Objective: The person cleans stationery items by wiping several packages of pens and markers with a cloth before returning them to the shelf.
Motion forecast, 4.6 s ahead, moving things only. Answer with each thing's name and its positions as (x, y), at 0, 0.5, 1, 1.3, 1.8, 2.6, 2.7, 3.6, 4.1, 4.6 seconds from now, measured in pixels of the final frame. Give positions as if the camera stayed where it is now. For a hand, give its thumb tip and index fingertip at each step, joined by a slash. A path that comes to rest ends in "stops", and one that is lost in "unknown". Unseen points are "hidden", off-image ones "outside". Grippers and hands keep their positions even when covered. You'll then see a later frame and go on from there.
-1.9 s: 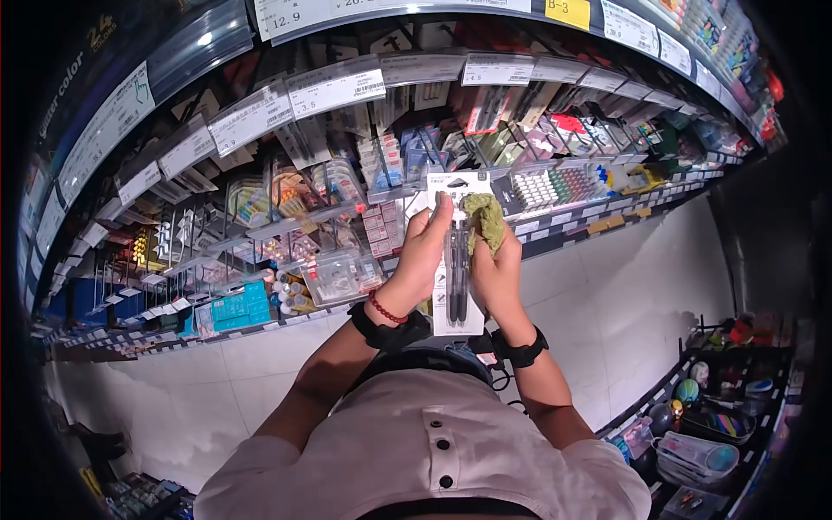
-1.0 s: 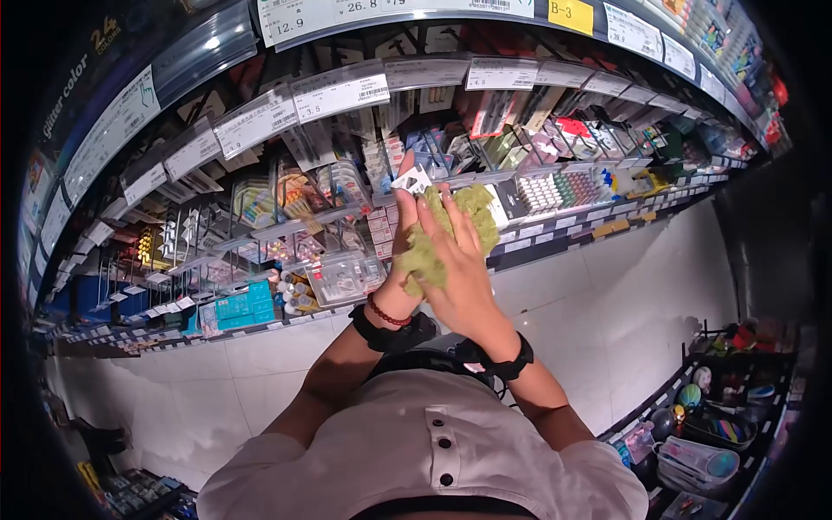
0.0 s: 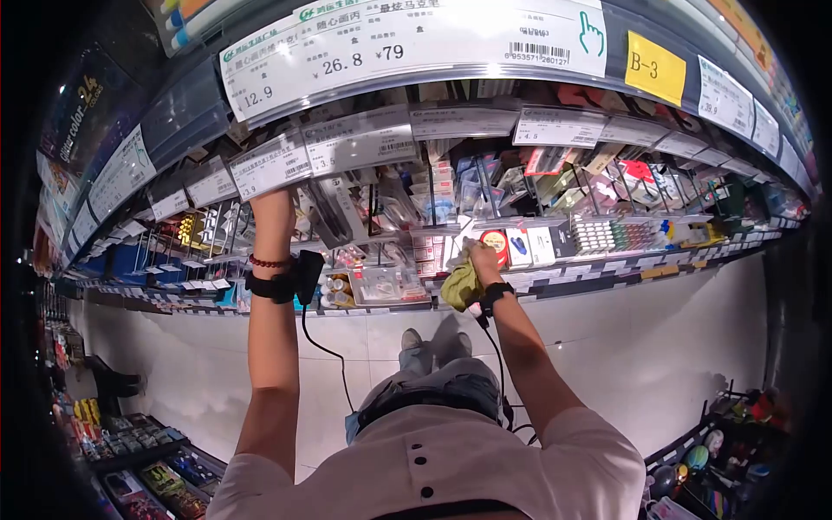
green cleaning cloth: (459, 285) (446, 277) (467, 293) (516, 352) (480, 387) (467, 291) (478, 292) (490, 273) (459, 311) (456, 314)
white pack of black pens: (335, 211) (341, 209) (359, 190) (338, 179) stops
white pack of black pens: (459, 243) (451, 238) (455, 248) (478, 278) (441, 311) (455, 360) (462, 361) (486, 306) (445, 254) (444, 288)
left hand: (282, 164)/(276, 150) (280, 161)/(278, 147) (303, 149)/(293, 131) (299, 160)/(278, 144) (437, 273)/(452, 240) (445, 329)/(476, 303) (458, 340)/(486, 309) (468, 313)/(477, 277) (417, 268)/(448, 240) (390, 295)/(443, 274)
right hand: (469, 245)/(474, 251) (453, 237)/(459, 243) (471, 249)/(462, 250) (505, 313)/(499, 319) (468, 391)/(480, 359) (451, 307)/(468, 269) (491, 284)/(495, 271) (495, 301)/(498, 259) (451, 362)/(440, 334) (439, 342)/(447, 333)

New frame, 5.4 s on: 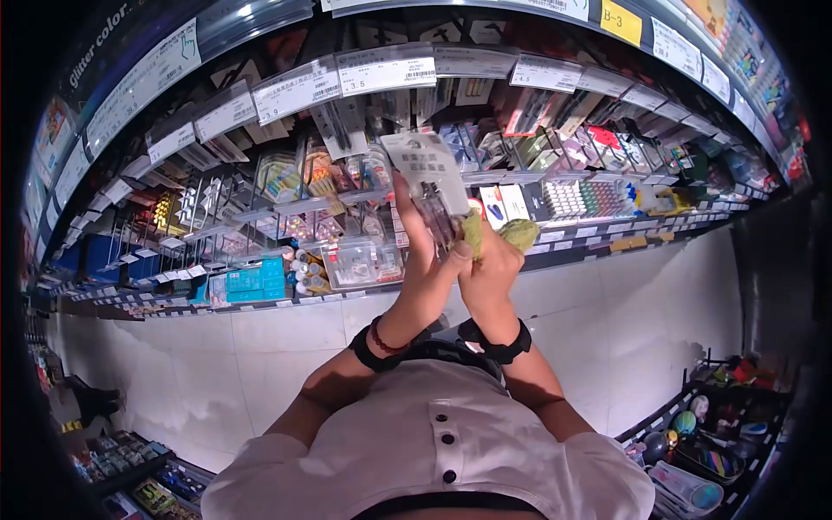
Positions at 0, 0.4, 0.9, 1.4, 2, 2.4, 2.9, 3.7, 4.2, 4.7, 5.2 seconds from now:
green cleaning cloth: (494, 235) (488, 243) (434, 293) (477, 272) (519, 298) (515, 303) (507, 289) (451, 221) (450, 223) (446, 230) (472, 261)
white pack of black pens: (432, 198) (396, 213) (389, 204) (342, 157) (333, 151) (336, 143) (335, 121) (350, 116) stops
left hand: (461, 230)/(405, 174) (385, 199)/(412, 156) (339, 189)/(382, 146) (308, 119)/(307, 107) (298, 91)/(291, 81) (308, 100)/(298, 86) (318, 95)/(317, 79) (281, 271)/(285, 265) (276, 290)/(279, 284) (318, 276)/(327, 274) (355, 265)/(369, 269)
right hand: (463, 236)/(471, 225) (524, 225)/(499, 205) (437, 235)/(420, 247) (474, 234)/(465, 247) (541, 255)/(531, 257) (538, 259)/(527, 262) (518, 251)/(511, 255) (430, 209)/(463, 211) (437, 220)/(452, 222) (429, 227)/(449, 226) (455, 251)/(466, 249)

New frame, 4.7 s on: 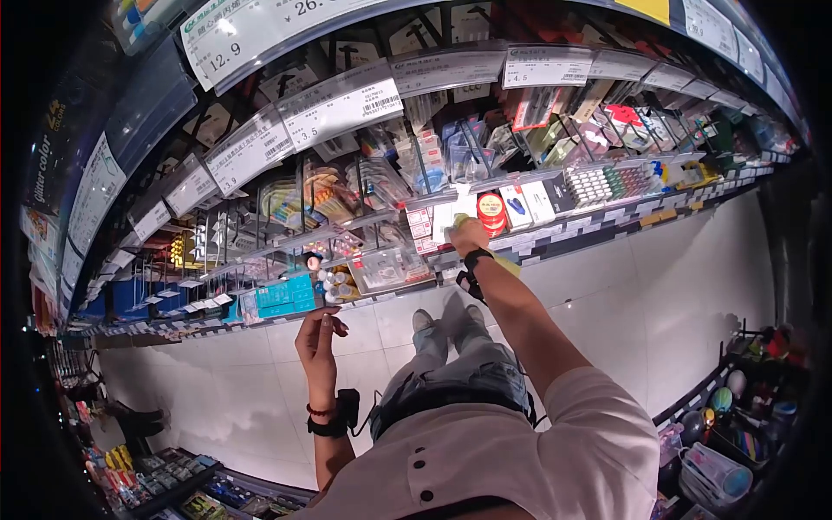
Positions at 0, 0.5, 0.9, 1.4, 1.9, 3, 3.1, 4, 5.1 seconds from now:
green cleaning cloth: (465, 231) (493, 268) (534, 354) (632, 313) (498, 280) (577, 275) (535, 285) (489, 314) (458, 278)
white pack of black pens: (452, 216) (455, 225) (484, 290) (462, 267) (516, 281) (493, 298) (514, 280) (512, 217) (330, 184)
white pack of black pens: hidden hidden (445, 238) hidden hidden hidden hidden hidden (449, 220)
left hand: (328, 317)/(337, 313) (365, 299)/(381, 299) (477, 303)/(472, 257) (438, 233)/(487, 215) (454, 275)/(503, 243) (481, 276)/(503, 239) (505, 289)/(516, 230) (458, 237)/(490, 230) (261, 142)/(258, 131)
right hand: (447, 231)/(469, 227) (474, 260)/(487, 254) (521, 358)/(517, 337) (687, 302)/(665, 269) (452, 332)/(484, 256) (622, 227)/(593, 210) (598, 242)/(550, 219) (509, 260)/(496, 275) (458, 232)/(452, 239)

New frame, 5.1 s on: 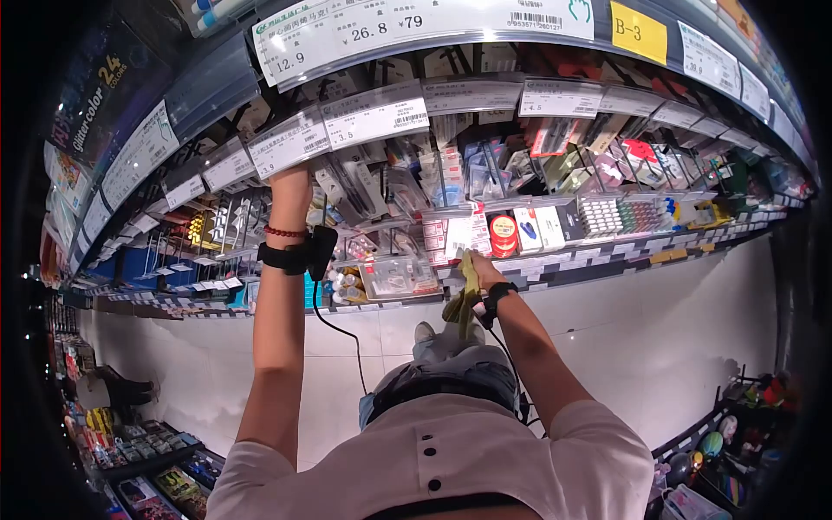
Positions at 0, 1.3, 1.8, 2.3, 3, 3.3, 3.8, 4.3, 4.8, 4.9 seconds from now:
green cleaning cloth: (464, 294) (519, 342) (435, 309) (519, 266) (472, 278) (481, 288) (465, 352) (456, 326) (414, 276) (426, 281)
white pack of black pens: (356, 185) (342, 162) stops
white pack of black pens: (463, 237) (388, 293) (443, 283) (482, 292) (450, 282) (472, 311) (464, 330) (413, 305) (408, 322) (400, 322)
left hand: (296, 137)/(294, 126) (346, 259)/(419, 237) (388, 289)/(452, 257) (458, 364)/(466, 284) (433, 298)/(430, 259) (429, 281)/(438, 246) (414, 274)/(413, 259) (348, 259)/(349, 258) (393, 282)/(392, 273) (384, 278)/(383, 271)
right hand: (469, 249)/(463, 256) (568, 306)/(536, 290) (411, 332)/(420, 260) (573, 187)/(542, 190) (471, 278)/(469, 264) (473, 269)/(462, 273) (451, 310)/(431, 318) (490, 285)/(456, 283) (432, 305)/(435, 264) (412, 310)/(414, 279)

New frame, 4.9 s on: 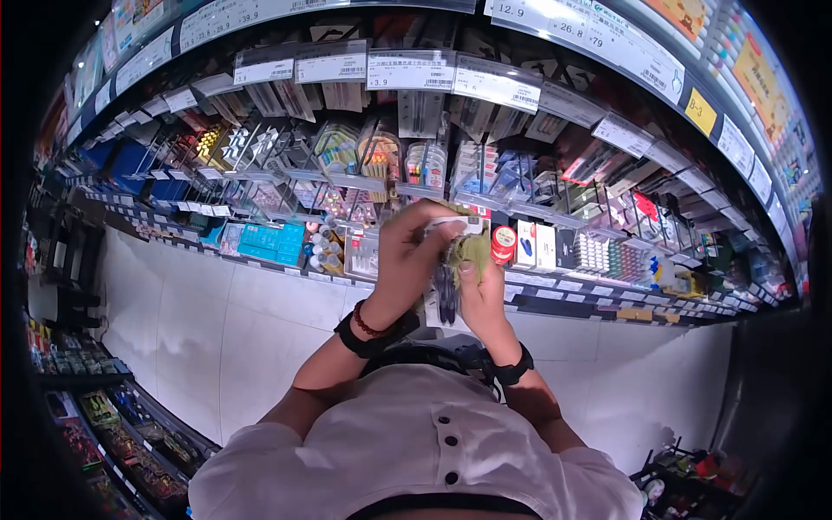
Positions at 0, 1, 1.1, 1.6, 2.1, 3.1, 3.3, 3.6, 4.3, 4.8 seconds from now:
green cleaning cloth: (473, 243) (552, 323) (554, 323) (563, 357) (558, 360) (550, 366) (548, 365) (547, 358) (545, 337) (536, 332)
white pack of black pens: (449, 270) (430, 134) (433, 136) (426, 117) (434, 124) stops
left hand: (450, 223)/(449, 217) (394, 83)/(399, 73) (392, 84)/(395, 74) (394, 64)/(401, 60) (398, 48)/(402, 45) (398, 79)/(398, 65) (384, 85)/(383, 69) (372, 81)/(366, 68) (360, 87)/(372, 88) (359, 98)/(358, 90)
right hand: (453, 267)/(460, 239) (576, 303)/(568, 306) (578, 305)/(570, 309) (588, 352)/(580, 352) unknown

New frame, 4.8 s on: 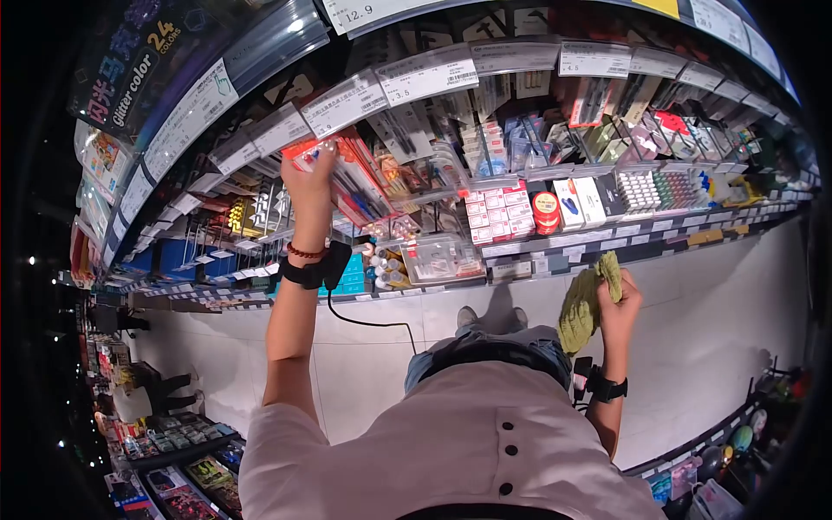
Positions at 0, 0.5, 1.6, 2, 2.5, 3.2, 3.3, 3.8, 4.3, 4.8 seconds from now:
green cleaning cloth: (588, 302) (543, 323) (556, 314) (610, 385) (616, 420) (633, 364) (645, 339) (517, 227) (525, 246) (521, 214)
bunch of red pen packs: (345, 178) (505, 251) (523, 221) (520, 207) (521, 197) (507, 203) (507, 203) (507, 203) (507, 203) hidden
red pen pack with white back: hidden hidden hidden hidden hidden (513, 223) (517, 236) (530, 221) (528, 293) (448, 281)
left hand: (323, 144)/(322, 135) (456, 207)/(500, 218) (529, 238)/(521, 225) (525, 205)/(517, 205) (523, 206)/(495, 184) (513, 221)/(515, 221) (513, 241)/(519, 238) (475, 252)/(511, 252) (523, 351)/(527, 306) (452, 325)/(443, 280)
right hand: (605, 284)/(605, 287) (533, 270)/(502, 285) (545, 275)/(553, 277) (636, 348)/(631, 354) (659, 399)/(648, 399) (673, 359)/(669, 355) (676, 336)/(674, 328) (493, 312)/(488, 254) (528, 212)/(537, 221) (555, 212)/(528, 198)

